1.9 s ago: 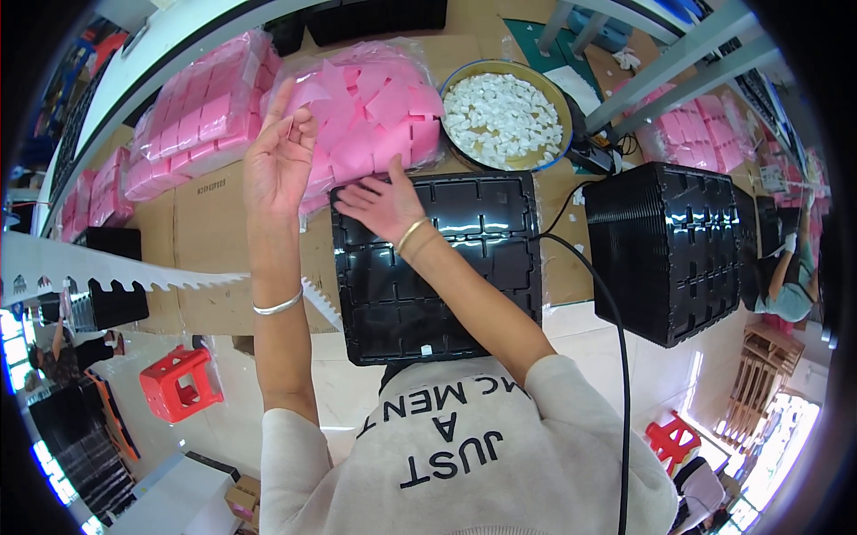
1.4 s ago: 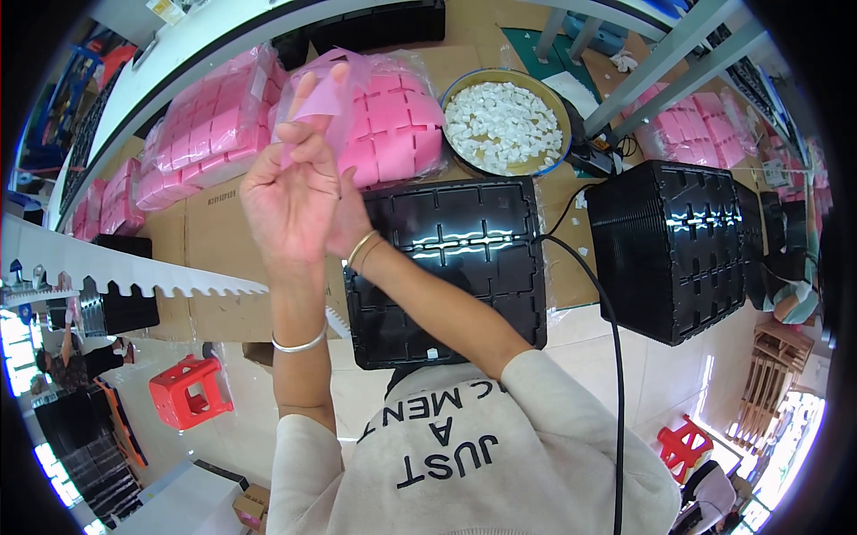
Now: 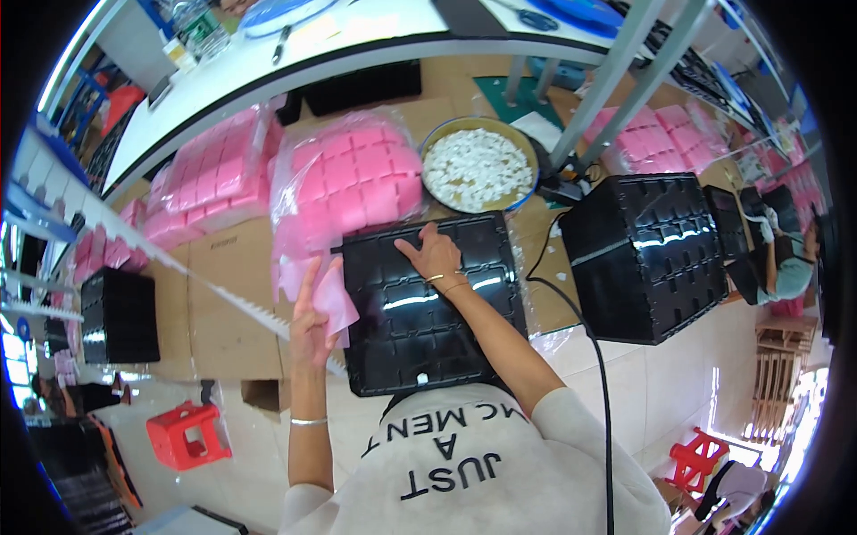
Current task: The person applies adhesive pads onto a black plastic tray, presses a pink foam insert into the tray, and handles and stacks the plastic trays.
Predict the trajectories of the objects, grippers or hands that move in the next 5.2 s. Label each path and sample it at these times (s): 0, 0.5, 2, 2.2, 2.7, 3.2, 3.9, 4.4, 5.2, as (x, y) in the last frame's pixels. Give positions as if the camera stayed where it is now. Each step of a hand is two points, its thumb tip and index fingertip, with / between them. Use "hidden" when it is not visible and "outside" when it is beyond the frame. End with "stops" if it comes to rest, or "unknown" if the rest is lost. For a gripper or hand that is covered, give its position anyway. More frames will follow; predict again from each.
pink foam insert sheet: (315, 274) (305, 282) (396, 166) (418, 178) (416, 176) (424, 178) stops
long white strip of adhesive pads: (154, 254) (154, 254) (154, 254) (154, 254) (197, 282) (204, 292) (192, 315) (256, 292) (244, 283)
small white adhesive pad: hidden hidden hidden hidden hidden hidden (375, 331) (396, 282) hidden
left hand: (325, 319)/(318, 258) (293, 319)/(287, 249) (363, 356)/(365, 335) (288, 382)/(280, 379) (314, 363)/(301, 346) (272, 318)/(288, 307) (369, 334)/(364, 332) (359, 361)/(362, 365) (382, 379)/(379, 378)
right hand: (396, 247)/(422, 239) (336, 294)/(338, 289) (441, 140)/(443, 131) (439, 212)/(444, 210) (439, 218)/(430, 204) (346, 350)/(349, 367) (382, 327)/(382, 323) (404, 272)/(403, 268) (402, 252)/(403, 249)

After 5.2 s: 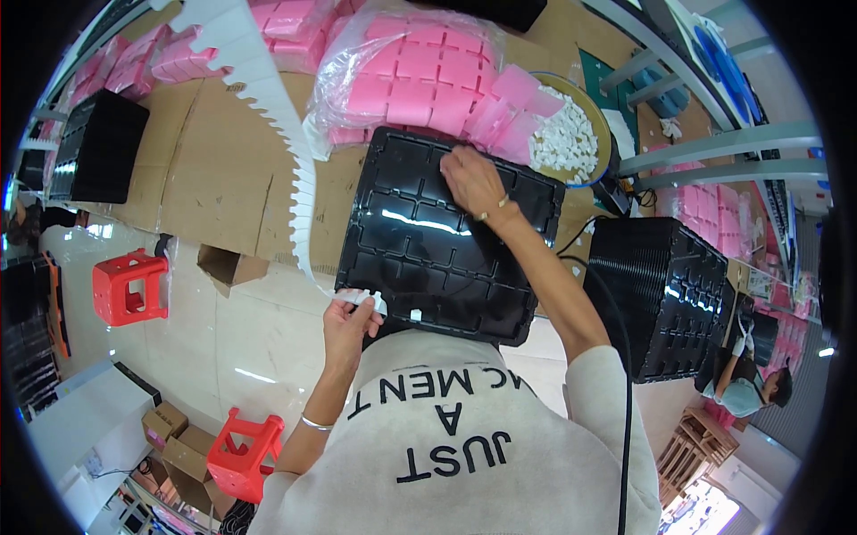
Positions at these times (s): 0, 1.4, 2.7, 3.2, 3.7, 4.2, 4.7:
long white strip of adhesive pads: (292, 134) (279, 136) (287, 122) (302, 111) (297, 124) (301, 124) (313, 114)
small white adhesive pad: hidden hidden (444, 162) (446, 162) (439, 207) (430, 261) hidden
left hand: (372, 299)/(368, 296) (384, 280)/(384, 277) (399, 271)/(397, 270) (400, 269)/(398, 266) (402, 268)/(401, 265) (402, 262)/(399, 258) (406, 268)/(407, 268)
right hand: (447, 171)/(450, 168) (443, 164)/(441, 155) (451, 158)/(451, 151) (450, 165)/(455, 151) (448, 154)/(447, 150) (431, 256)/(429, 257) (426, 271)/(426, 266)

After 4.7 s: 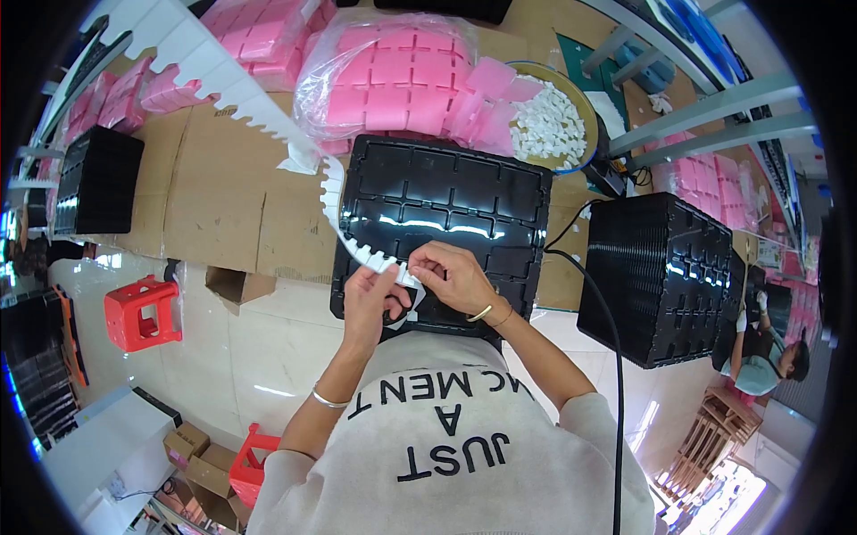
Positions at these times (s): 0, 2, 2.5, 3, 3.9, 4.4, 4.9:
long white strip of adhesive pads: (288, 130) (218, 199) (207, 183) (211, 173) (197, 232) (270, 167) (270, 179)
left hand: (397, 269)/(398, 270) (365, 313)/(361, 312) (371, 304)/(365, 301) (376, 302)/(371, 298) (377, 292)/(371, 285) (381, 284)/(377, 279) (375, 280)/(379, 280)
right hand: (416, 271)/(417, 266) (477, 181)/(481, 179) (480, 167)/(484, 163) (478, 172)/(480, 168) (480, 163)/(482, 161) (536, 144)/(542, 136) (404, 270)/(399, 257)

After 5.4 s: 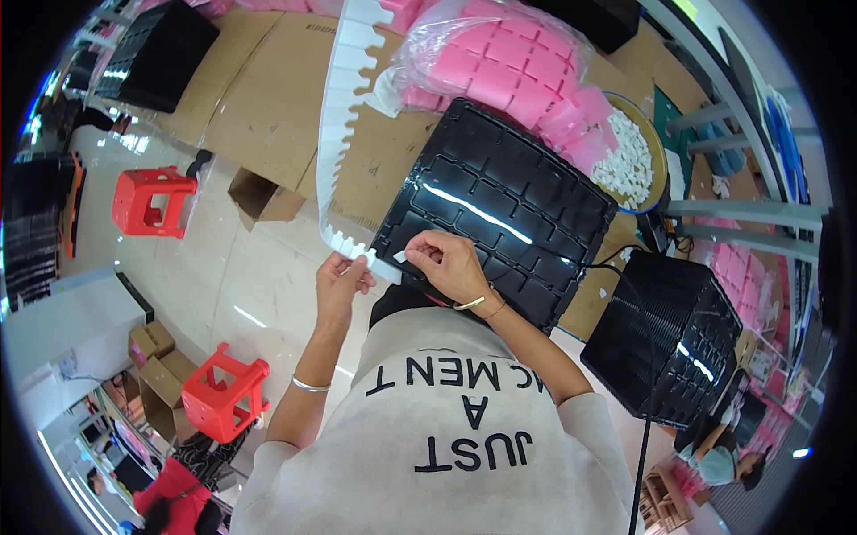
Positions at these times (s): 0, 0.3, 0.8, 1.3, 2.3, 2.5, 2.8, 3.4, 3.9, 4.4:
long white strip of adhesive pads: (335, 134) (249, 165) (212, 156) (334, 145) (421, 148) (420, 139) (381, 137) (455, 158) (347, 136) (228, 166)
small white adhesive pad: (400, 255) (404, 259) (454, 278) (450, 285) (445, 281) (444, 280) hidden hidden hidden hidden
small white adhesive pad: hidden hidden hidden hidden hidden hidden hidden (444, 283) (488, 301) (487, 298)
left hand: (363, 256)/(365, 257) (337, 279)/(335, 280) (374, 286)/(374, 276) (430, 298)/(435, 285) (412, 281)/(412, 279) (415, 275)/(413, 276) (417, 270)/(414, 270) (433, 280)/(435, 277) (383, 279)/(386, 282) (351, 247)/(351, 257)
right hand: (412, 253)/(414, 252) (416, 255)/(419, 255) (466, 274)/(468, 273) (460, 283)/(462, 281) (448, 283)/(450, 277) (451, 278)/(453, 274) (444, 285)/(446, 281) (454, 288)/(454, 280) (497, 302)/(498, 299) (494, 297)/(497, 294)

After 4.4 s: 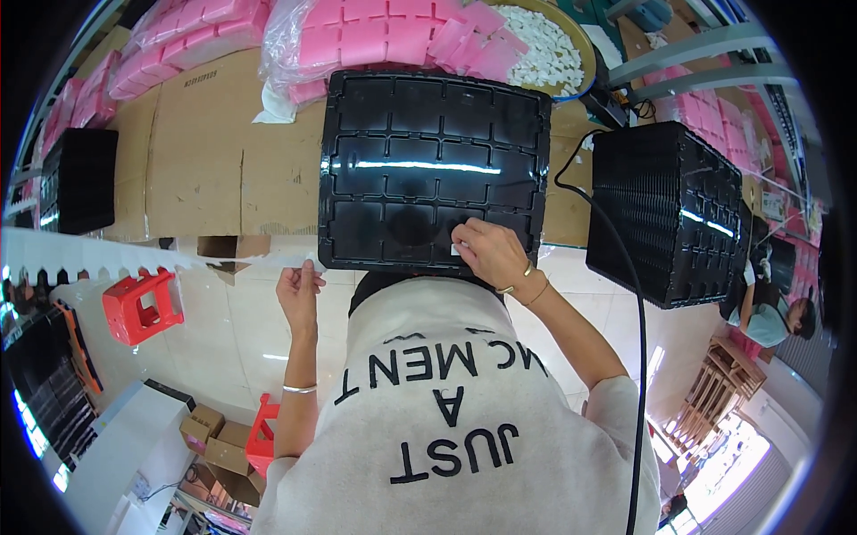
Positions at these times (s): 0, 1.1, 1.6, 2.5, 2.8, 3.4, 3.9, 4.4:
pink foam insert sheet: (475, 43) (475, 43) (475, 43) (479, 33) (465, 18) (354, 128) (395, 170) (432, 194)
long white strip of adhesive pads: (147, 257) (221, 132) (134, 52) stops
small white adhesive pad: (455, 249) hidden (570, 183) hidden hidden hidden hidden hidden
left hand: (308, 260)/(314, 268) (318, 264)/(306, 261) (397, 144)/(397, 131) (483, 59)/(471, 42) (443, 11)/(447, 12) (304, 109)/(321, 98) (358, 143)/(423, 146) (354, 153)/(371, 149)
right hand: (462, 245)/(464, 240) (460, 258)/(463, 254) (584, 183)/(583, 183) (527, 269)/(524, 273) (520, 252)/(512, 227) (412, 102)/(403, 97) (424, 107)/(387, 113) (504, 151)/(493, 135)

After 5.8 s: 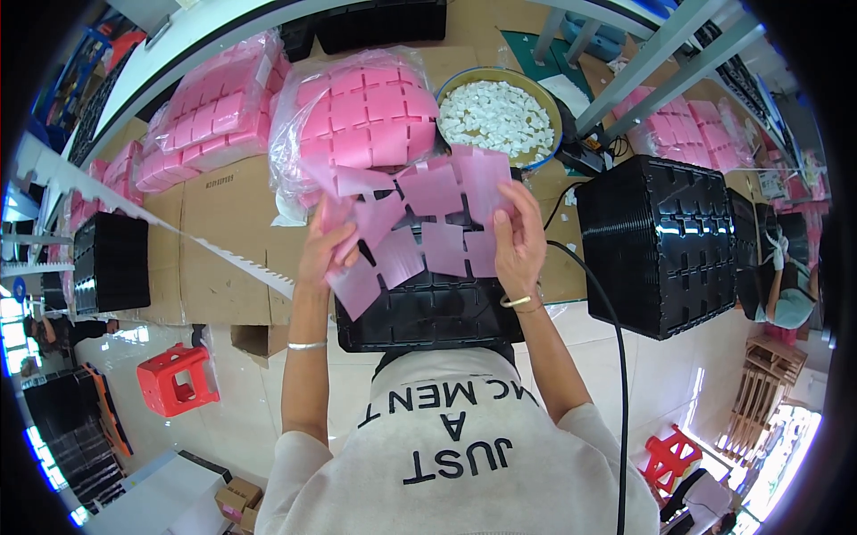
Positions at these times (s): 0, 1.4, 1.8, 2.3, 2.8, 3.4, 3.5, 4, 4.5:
pink foam insert sheet: (415, 221) (430, 253) stops
left hand: (348, 226)/(342, 191) (360, 297)/(352, 269) (359, 303)/(348, 275) (363, 305)/(346, 277) (397, 241)/(377, 213) (410, 209)/(372, 173) (418, 208)/(391, 165) (394, 185)/(383, 166) (363, 240)/(346, 212)
right hand: (498, 212)/(508, 185) (491, 280)/(504, 249) (495, 283)/(505, 255) (496, 285)/(507, 257) (447, 247)/(467, 210) (460, 205)/(487, 166) (447, 199)/(466, 156) (458, 179)/(463, 154) (483, 243)/(500, 207)

